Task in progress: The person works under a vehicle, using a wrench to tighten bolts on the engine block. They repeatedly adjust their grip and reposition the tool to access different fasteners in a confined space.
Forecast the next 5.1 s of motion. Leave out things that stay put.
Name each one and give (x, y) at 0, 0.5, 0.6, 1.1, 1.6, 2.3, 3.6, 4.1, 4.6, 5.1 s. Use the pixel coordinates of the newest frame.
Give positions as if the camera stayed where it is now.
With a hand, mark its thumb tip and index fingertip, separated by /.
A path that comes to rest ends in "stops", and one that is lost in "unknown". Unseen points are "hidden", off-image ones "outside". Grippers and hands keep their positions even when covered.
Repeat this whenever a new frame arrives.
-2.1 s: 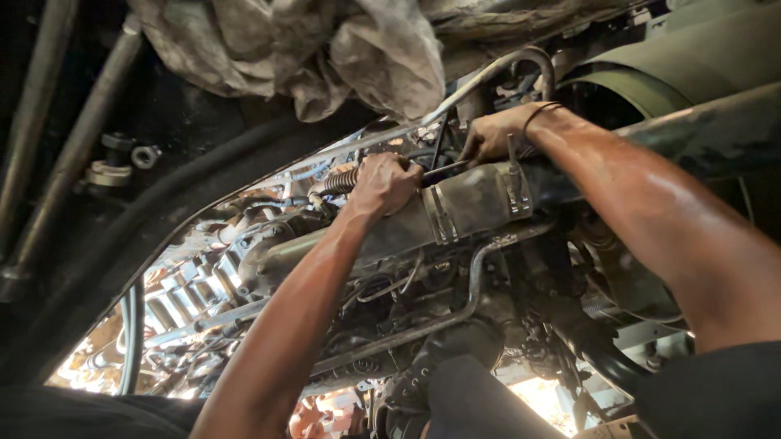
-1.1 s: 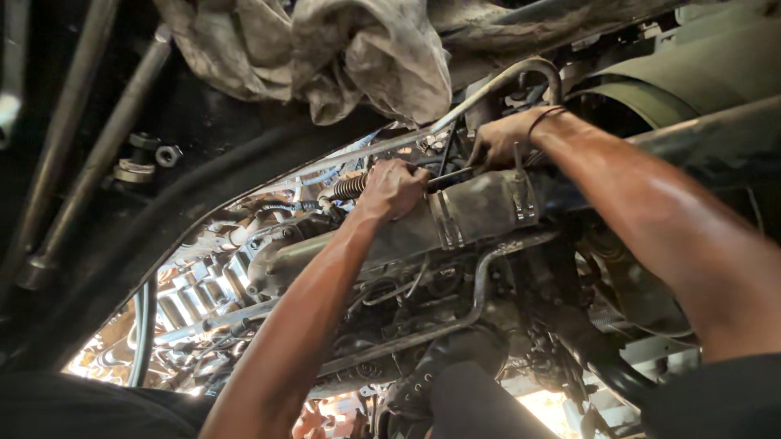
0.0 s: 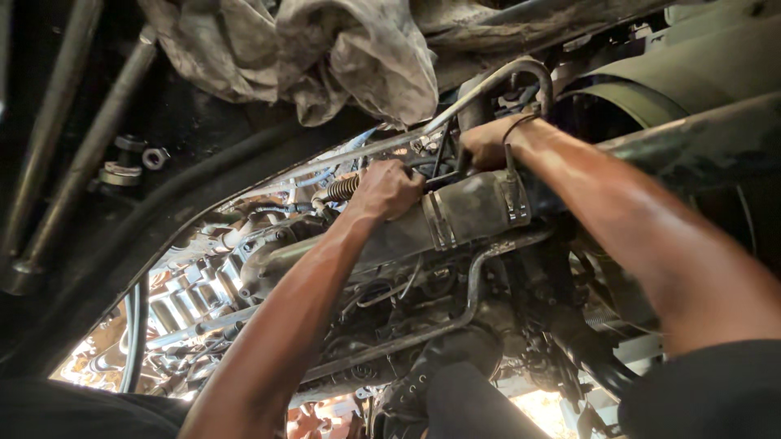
slim metal wrench: (444, 177) (422, 160) (426, 164) (447, 180) (418, 162) (444, 174) (445, 148) (437, 160) (459, 131) (486, 96)
left hand: (419, 175)/(407, 189) (419, 182)/(410, 187) (421, 180)/(413, 187) (419, 178)/(414, 188) (419, 175)/(408, 182) (418, 176)/(411, 183) (415, 182)/(399, 185) (404, 186)/(391, 188) (405, 160)/(404, 169) (365, 189)/(351, 212)
right hand: (472, 173)/(462, 176) (457, 162)/(453, 159) (430, 160)/(425, 154) (482, 171)/(469, 174) (418, 146)/(410, 136) (469, 162)/(459, 162) (486, 151)/(485, 145) (477, 165)/(478, 154) (483, 137)/(487, 131) (500, 112)/(502, 111)

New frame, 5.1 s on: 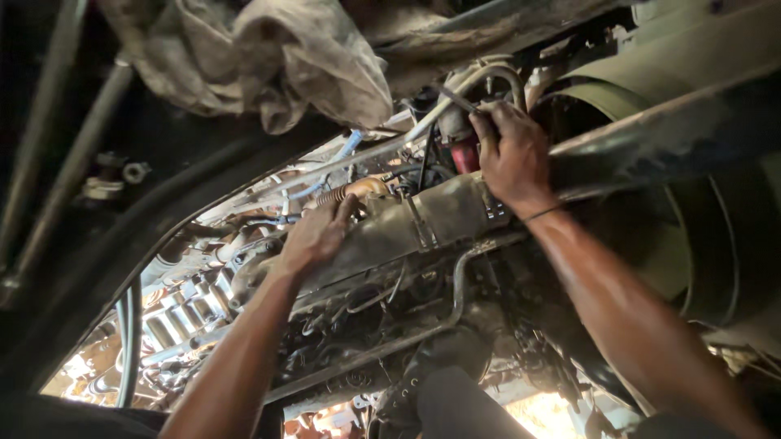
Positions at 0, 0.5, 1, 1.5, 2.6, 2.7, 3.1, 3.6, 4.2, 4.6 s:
slim metal wrench: (459, 101) (390, 157) (365, 169) hidden hidden hidden (398, 172) hidden hidden hidden
left hand: (351, 197)/(340, 221) (353, 192)/(351, 169) (364, 195)/(371, 175) (361, 201)/(364, 186) (363, 199)/(372, 180) (363, 205)/(375, 180) (368, 197)/(373, 178) (363, 193)/(367, 185) (363, 192)/(367, 166) (363, 193)/(367, 165)
right hand: (473, 116)/(476, 114) (427, 135)/(433, 134) (353, 140)/(366, 139) (319, 167)/(325, 162) (355, 139)/(354, 136) (386, 134)/(386, 130) (423, 161)/(422, 163) (344, 168)/(352, 166) (391, 135)/(392, 121) (372, 162)/(374, 153)

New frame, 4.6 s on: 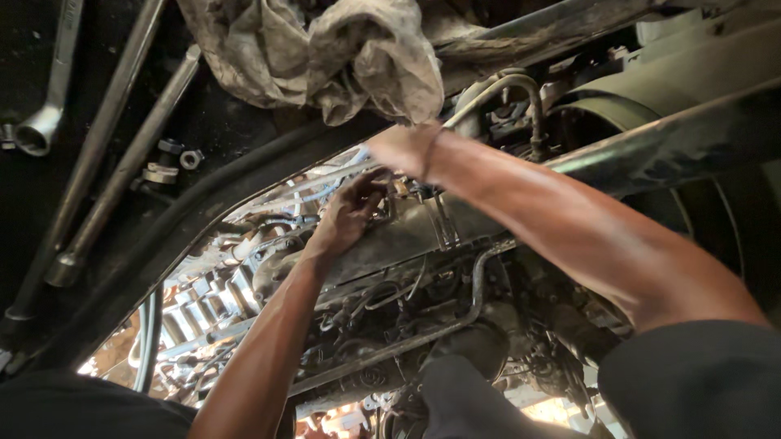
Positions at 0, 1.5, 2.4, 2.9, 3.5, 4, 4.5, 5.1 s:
slim metal wrench: hidden (443, 187) (447, 188) (446, 190) (440, 177) (447, 189) (426, 171) (449, 182)
left hand: (382, 195)/(386, 168) (423, 176)/(424, 187) (429, 179)/(420, 193) (426, 183)/(418, 194) (422, 178)/(417, 184) (422, 180)/(416, 189) (419, 185)/(416, 184) (422, 196)/(417, 193)
right hand: (391, 165)/(392, 158) (468, 172)/(455, 167) (474, 181)/(470, 186) (467, 193)/(479, 192) (469, 166)/(480, 174) (471, 187)/(473, 186) (458, 163)/(455, 161) (477, 183)/(486, 181)

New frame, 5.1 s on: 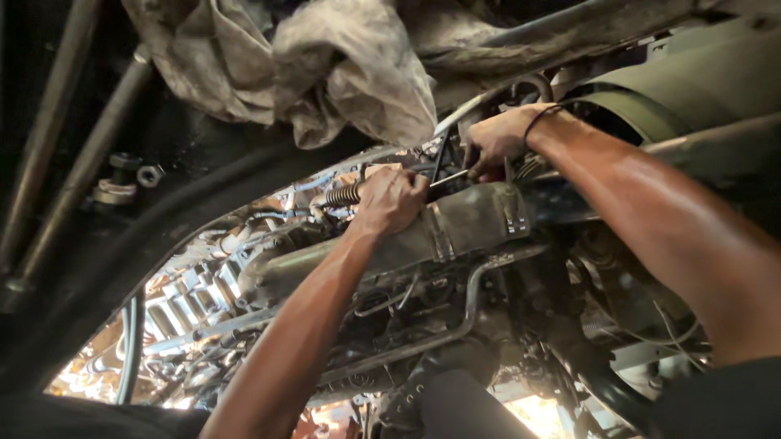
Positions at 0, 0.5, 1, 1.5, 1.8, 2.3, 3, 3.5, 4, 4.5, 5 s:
slim metal wrench: (449, 178) (419, 168) (455, 182) (431, 166) (452, 184) (449, 174) (451, 184) (429, 165) (450, 183) (451, 177) (419, 167)
right hand: (479, 179)/(488, 177) (427, 181)/(439, 179) (486, 184)/(484, 180) (449, 171)/(452, 172) (490, 175)/(481, 175) (481, 177)/(477, 171) (488, 182)/(474, 184) (450, 163)/(444, 163) (484, 178)/(475, 181) (478, 177)/(475, 176) (433, 171)/(435, 171)

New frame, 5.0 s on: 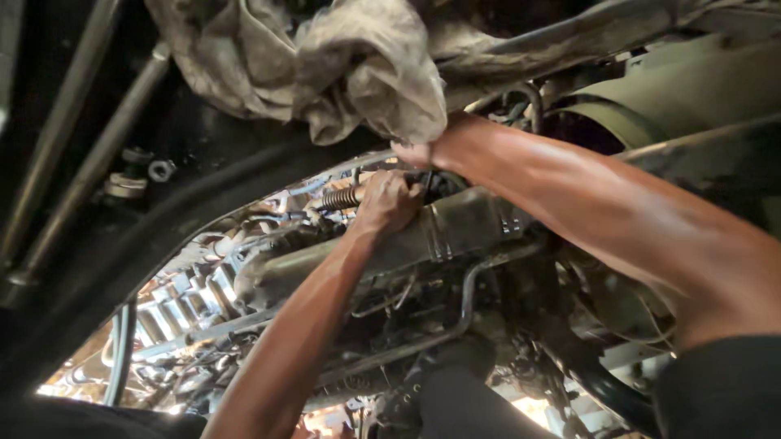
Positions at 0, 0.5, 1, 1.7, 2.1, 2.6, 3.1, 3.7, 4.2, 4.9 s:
slim metal wrench: (415, 172) (446, 186) (422, 173) (439, 146) (429, 153) (430, 152) (430, 178) (412, 182) (411, 172) (426, 192)
left hand: (419, 185)/(415, 188) (422, 187)/(411, 197) (417, 189)/(413, 191) (411, 194)/(398, 197) (408, 192)/(395, 197) (413, 191)/(403, 198) (400, 202)/(396, 199) (393, 192)/(387, 199) (399, 179)/(392, 191) (399, 182)/(397, 192)
right hand: (430, 175)/(431, 176) (479, 188)/(469, 193) (441, 163)/(438, 164) (483, 144)/(482, 141) (467, 144)/(474, 149) (469, 145)/(471, 145) (478, 169)/(469, 171) (416, 158)/(419, 149) (400, 153)/(412, 149) (441, 191)/(438, 191)

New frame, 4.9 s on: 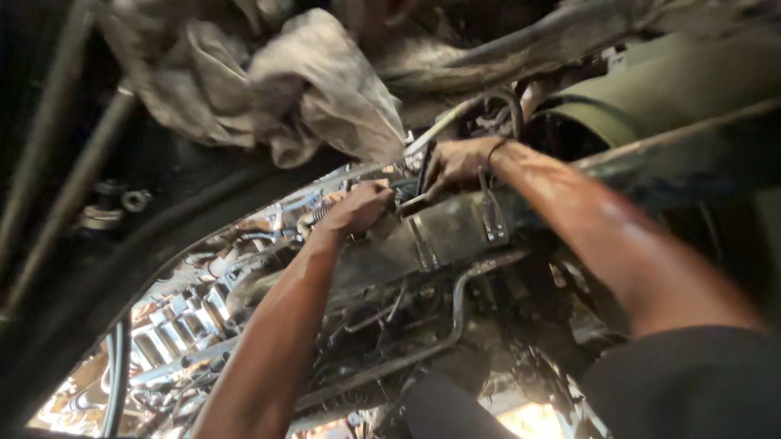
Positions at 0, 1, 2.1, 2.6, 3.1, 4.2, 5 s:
slim metal wrench: (415, 201) hidden (405, 179) (404, 181) (418, 195) (421, 198) (409, 190)
right hand: (429, 199)/(427, 199) (369, 186)/(374, 182) (423, 189)/(418, 188) (417, 173)/(412, 169) (440, 187)/(433, 190) (439, 193)/(432, 196) (360, 197)/(365, 196)

